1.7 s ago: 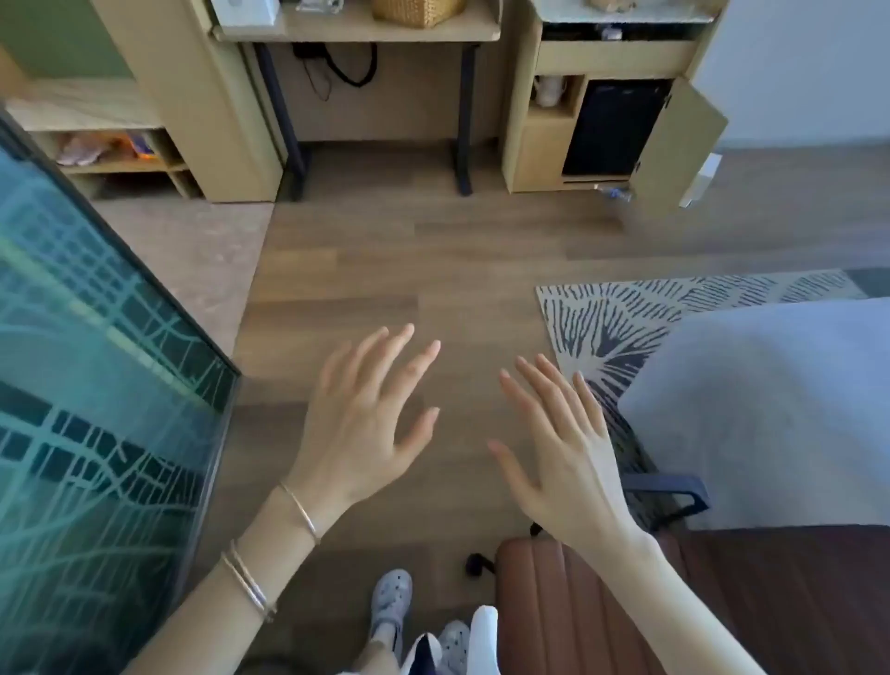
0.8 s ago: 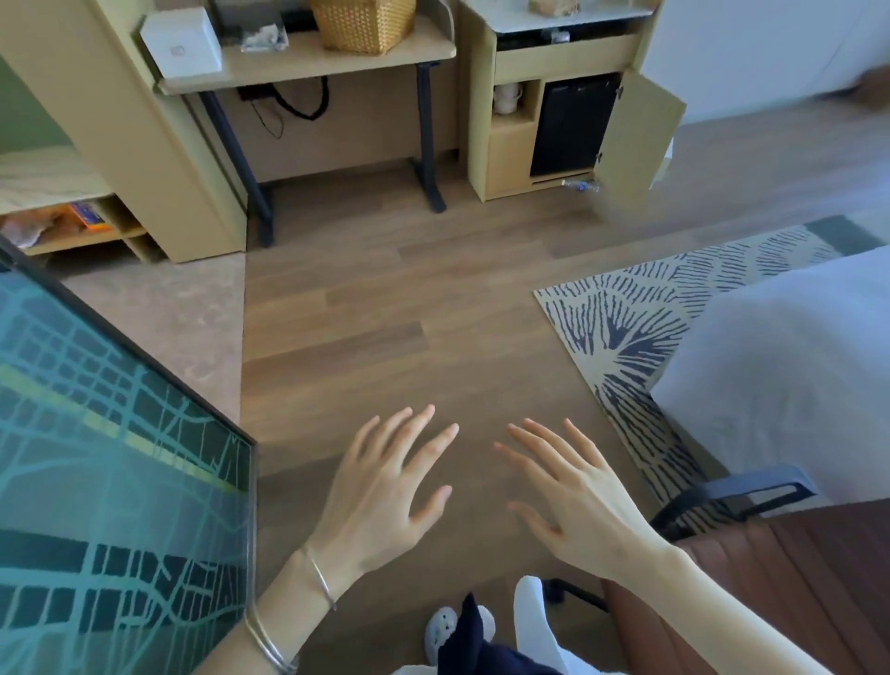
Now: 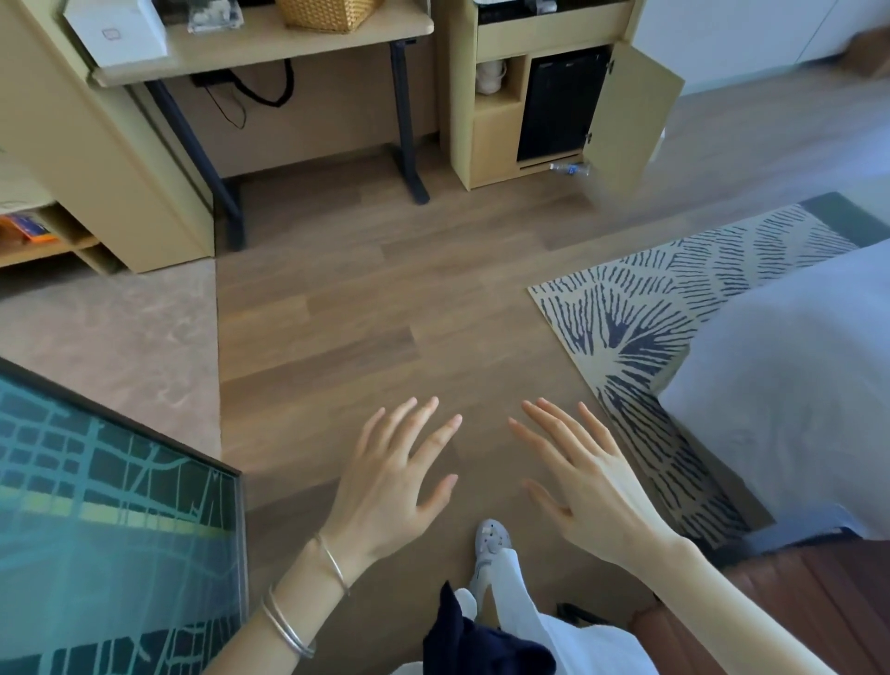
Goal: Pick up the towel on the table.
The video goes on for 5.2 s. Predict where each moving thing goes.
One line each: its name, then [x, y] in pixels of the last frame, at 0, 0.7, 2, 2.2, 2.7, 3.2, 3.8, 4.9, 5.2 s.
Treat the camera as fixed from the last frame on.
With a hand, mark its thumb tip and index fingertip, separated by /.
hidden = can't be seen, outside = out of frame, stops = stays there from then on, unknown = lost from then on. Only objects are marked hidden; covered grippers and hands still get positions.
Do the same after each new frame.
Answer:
left hand: [449, 473]/[452, 420] [493, 295]/[499, 264] [536, 120]/[543, 110] [560, 95]/[565, 84] [571, 69]/[575, 62] [568, 27]/[573, 21] [588, 0]/outside outside outside
right hand: [527, 480]/[514, 420] [546, 290]/[537, 255] [569, 120]/[568, 111] [593, 86]/[592, 77] [601, 69]/[600, 60] [598, 18]/[601, 10] outside outside outside

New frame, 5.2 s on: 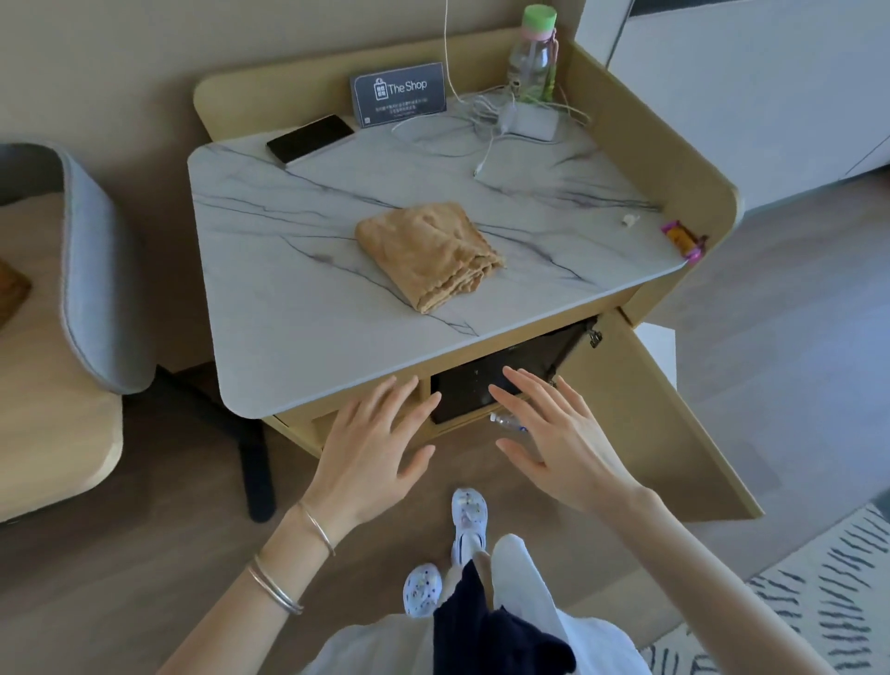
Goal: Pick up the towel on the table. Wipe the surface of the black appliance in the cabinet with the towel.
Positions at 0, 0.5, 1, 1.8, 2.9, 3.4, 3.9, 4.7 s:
tan towel: [428, 253] [428, 253] [428, 253] [441, 284] [527, 328] [638, 433] [592, 436] [537, 427]
left hand: [426, 444]/[427, 401] [435, 333]/[427, 307] [389, 281]/[384, 264] [392, 291]/[395, 266] [462, 314]/[466, 277] [553, 415]/[559, 373] [519, 424]/[518, 396] [501, 433]/[503, 410]
right hand: [501, 438]/[495, 387] [487, 312]/[476, 282] [427, 262]/[421, 226] [392, 289]/[406, 235] [485, 295]/[501, 288] [609, 406]/[612, 381] [570, 413]/[572, 397] [528, 422]/[532, 406]

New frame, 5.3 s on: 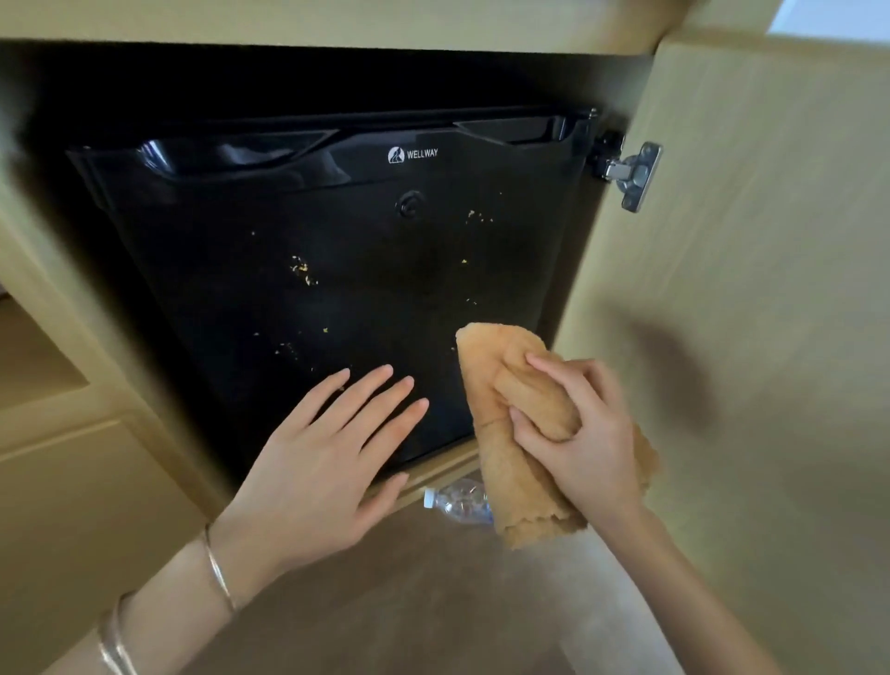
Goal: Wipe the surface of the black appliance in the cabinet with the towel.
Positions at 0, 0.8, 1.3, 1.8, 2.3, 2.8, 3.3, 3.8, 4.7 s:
tan towel: [540, 429] [545, 280] [557, 286] [554, 349] [514, 377] [500, 426] [511, 419] [516, 376] [475, 396]
left hand: [399, 470]/[408, 400] [432, 344]/[444, 291] [425, 338]/[438, 285] [426, 369]/[429, 313] [415, 360]/[419, 302] [412, 360]/[421, 302] [409, 354]/[422, 302] [404, 361]/[421, 303] [270, 489]/[276, 429]
right hand: [511, 409]/[523, 357] [521, 231]/[525, 194] [523, 240]/[534, 188] [526, 314]/[539, 265] [495, 337]/[510, 302] [466, 391]/[465, 357] [484, 378]/[486, 347] [496, 335]/[494, 301] [457, 354]/[456, 324]

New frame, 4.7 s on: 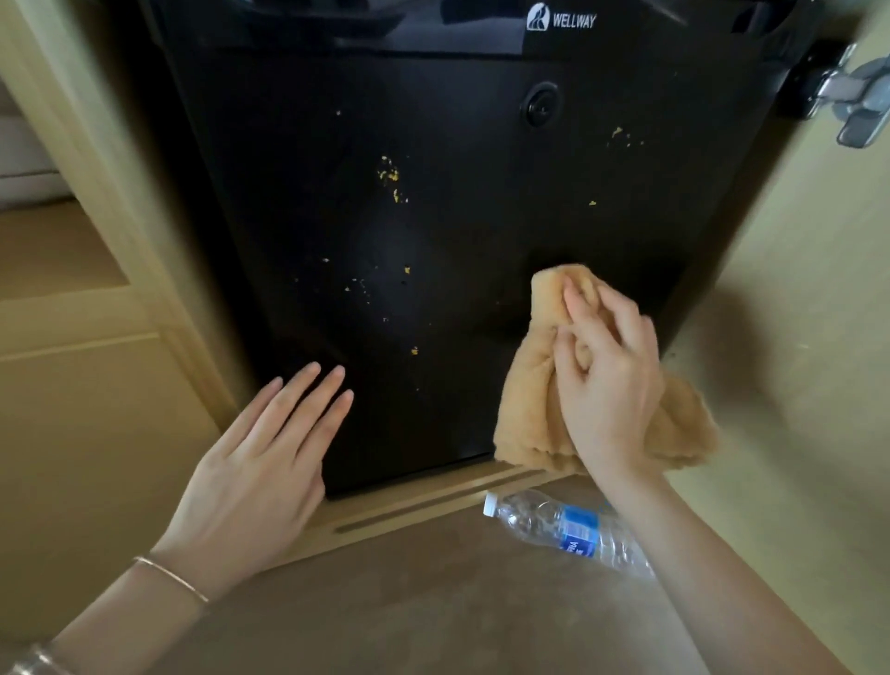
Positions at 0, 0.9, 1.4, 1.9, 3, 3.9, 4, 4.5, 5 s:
tan towel: [581, 383] [507, 430] [463, 428] [421, 415] [549, 434] [415, 471] [417, 498] [420, 491] [462, 450]
left hand: [320, 455]/[336, 387] [308, 442]/[332, 376] [300, 448]/[326, 378] [273, 441]/[288, 369] [362, 466]/[387, 402] [291, 460]/[320, 391] [281, 460]/[307, 392] [272, 472]/[294, 398] [287, 470]/[311, 396]
right hand: [564, 326]/[568, 287] [490, 378]/[485, 337] [462, 377]/[468, 329] [416, 365]/[406, 325] [580, 398]/[592, 364] [418, 433]/[401, 390] [413, 455]/[398, 418] [421, 444]/[407, 408] [488, 408]/[498, 376]

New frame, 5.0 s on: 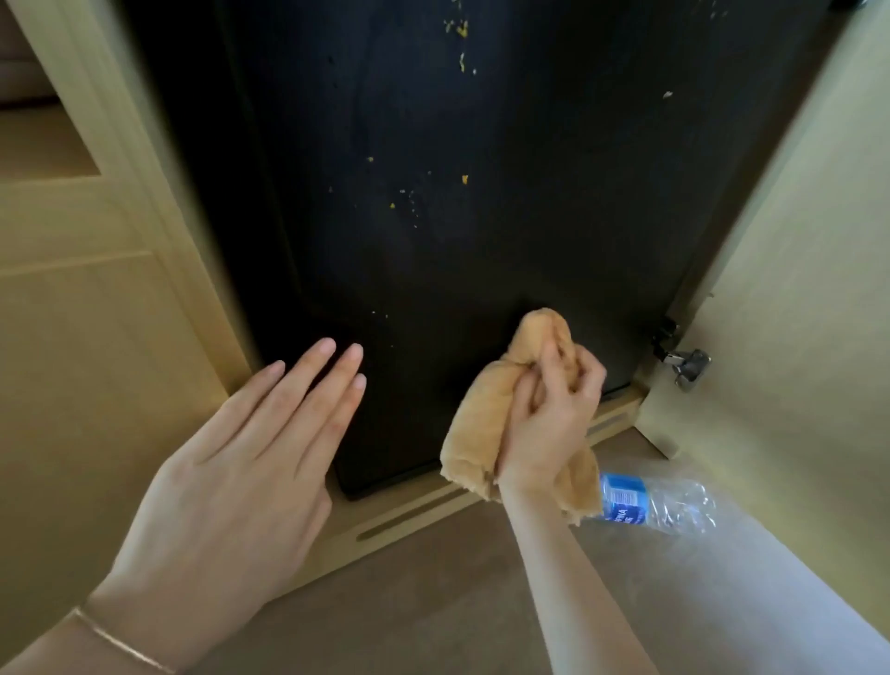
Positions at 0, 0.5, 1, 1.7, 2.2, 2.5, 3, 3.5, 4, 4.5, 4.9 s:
tan towel: [515, 415] [490, 380] [515, 531] [531, 422] [486, 484] [511, 492] [552, 505] [479, 497] [493, 440] [696, 305] [758, 158]
left hand: [325, 454]/[341, 361] [299, 459]/[319, 358] [297, 457]/[314, 355] [324, 429]/[346, 334] [337, 416]/[359, 330] [338, 432]/[375, 354] [359, 422]/[400, 347] [359, 422]/[400, 358] [356, 416]/[392, 345] [483, 391]/[505, 332] [597, 299]/[647, 201]
right hand: [541, 362]/[545, 327] [515, 320]/[528, 267] [474, 492]/[461, 439] [559, 356]/[564, 319] [461, 434]/[453, 385] unknown

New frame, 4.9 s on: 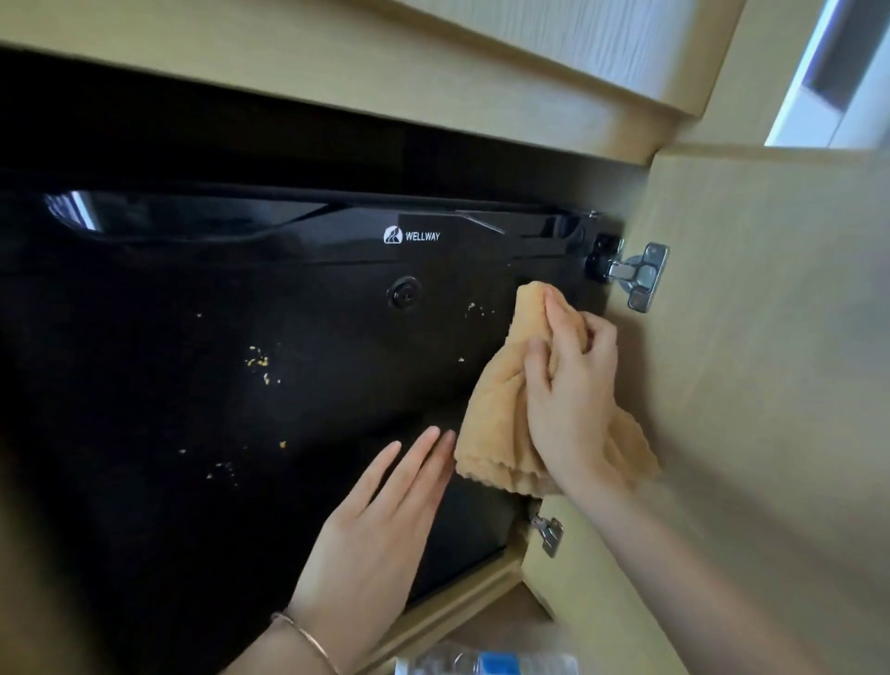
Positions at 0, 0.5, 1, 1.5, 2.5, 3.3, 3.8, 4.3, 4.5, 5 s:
tan towel: [535, 404] [544, 354] [532, 367] [559, 368] [518, 388] [476, 498] [407, 475] [354, 456] [383, 487] [307, 517]
left hand: [416, 524]/[447, 445] [400, 506]/[425, 435] [380, 528]/[407, 453] [383, 525]/[406, 457] [373, 528]/[404, 458] [308, 613]/[352, 522] [185, 673]/[245, 546] outside/[197, 564] outside/[186, 559] outside/[166, 571]
right hand: [533, 335]/[556, 290] [529, 299]/[545, 242] [507, 316]/[502, 265] [554, 318]/[571, 266] [497, 337]/[499, 286] [424, 459]/[402, 433] [357, 433]/[331, 401] [311, 397]/[280, 352] [325, 430]/[293, 388] [241, 457]/[199, 422]

